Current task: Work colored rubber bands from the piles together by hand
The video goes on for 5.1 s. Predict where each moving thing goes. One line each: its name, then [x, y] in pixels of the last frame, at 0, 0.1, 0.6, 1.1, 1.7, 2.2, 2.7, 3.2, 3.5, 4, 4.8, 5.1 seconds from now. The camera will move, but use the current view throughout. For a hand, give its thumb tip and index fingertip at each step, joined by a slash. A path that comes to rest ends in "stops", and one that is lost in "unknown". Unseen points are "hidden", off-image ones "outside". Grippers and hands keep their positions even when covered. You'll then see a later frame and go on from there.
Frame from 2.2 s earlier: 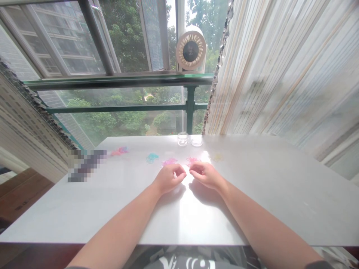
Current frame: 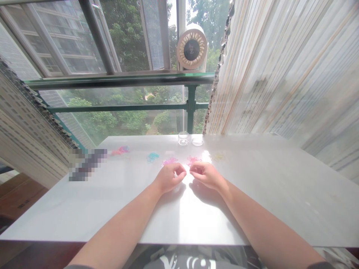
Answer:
small yellowish rubber band: [188, 172] [188, 172] [187, 172] [188, 172] [188, 172] [198, 162] [221, 154] [221, 154] hidden hidden hidden hidden
right hand: [193, 174]/[192, 176] [193, 174]/[192, 176] [192, 175]/[191, 178] [192, 174]/[191, 176] [192, 174]/[191, 177] [202, 165]/[200, 166] [224, 155]/[221, 155] [229, 156]/[222, 154] [230, 157]/[222, 153] [228, 155]/[221, 147] [232, 156]/[225, 153] [232, 157]/[227, 150]

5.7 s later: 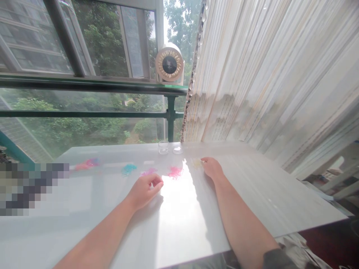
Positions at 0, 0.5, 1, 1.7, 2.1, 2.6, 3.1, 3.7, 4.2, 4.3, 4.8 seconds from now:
small pale rubber band: hidden hidden hidden hidden hidden hidden hidden hidden hidden [86, 169] [97, 169]
left hand: [160, 184]/[161, 187] [136, 170]/[137, 170] [89, 186]/[86, 180] [93, 175]/[96, 176] [92, 175]/[94, 175] [90, 175]/[92, 174] [89, 173]/[90, 173] [88, 172]/[88, 171] [85, 172]/[84, 172] [85, 171]/[84, 172] [98, 170]/[97, 169]
right hand: [206, 163]/[201, 160] [204, 157]/[199, 156] [172, 190]/[167, 193] stops

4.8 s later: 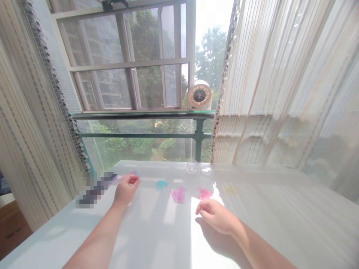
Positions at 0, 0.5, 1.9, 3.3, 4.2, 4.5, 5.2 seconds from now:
small pale rubber band: [139, 179] [197, 201] [196, 206] [228, 186] hidden hidden hidden
left hand: [139, 180]/[138, 180] [189, 204]/[194, 204] [190, 212]/[195, 207] [189, 208]/[191, 209] [130, 186]/[133, 185] [135, 190]/[134, 184] [132, 186]/[132, 187]

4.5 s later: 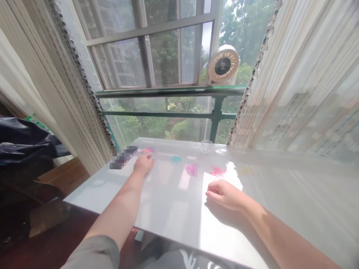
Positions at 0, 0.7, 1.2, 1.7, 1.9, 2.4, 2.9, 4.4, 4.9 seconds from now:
small pink rubber band: hidden hidden [160, 154] [214, 167] [212, 172] stops
left hand: [152, 161]/[151, 157] [150, 159]/[150, 159] [161, 154]/[161, 154] [209, 170]/[214, 169] [209, 175]/[214, 174] [209, 176]/[212, 177] stops
right hand: [208, 192]/[215, 200] [210, 192]/[217, 201] [210, 192]/[215, 199] [213, 190]/[209, 193] [213, 185]/[211, 189] [213, 178]/[212, 178] stops

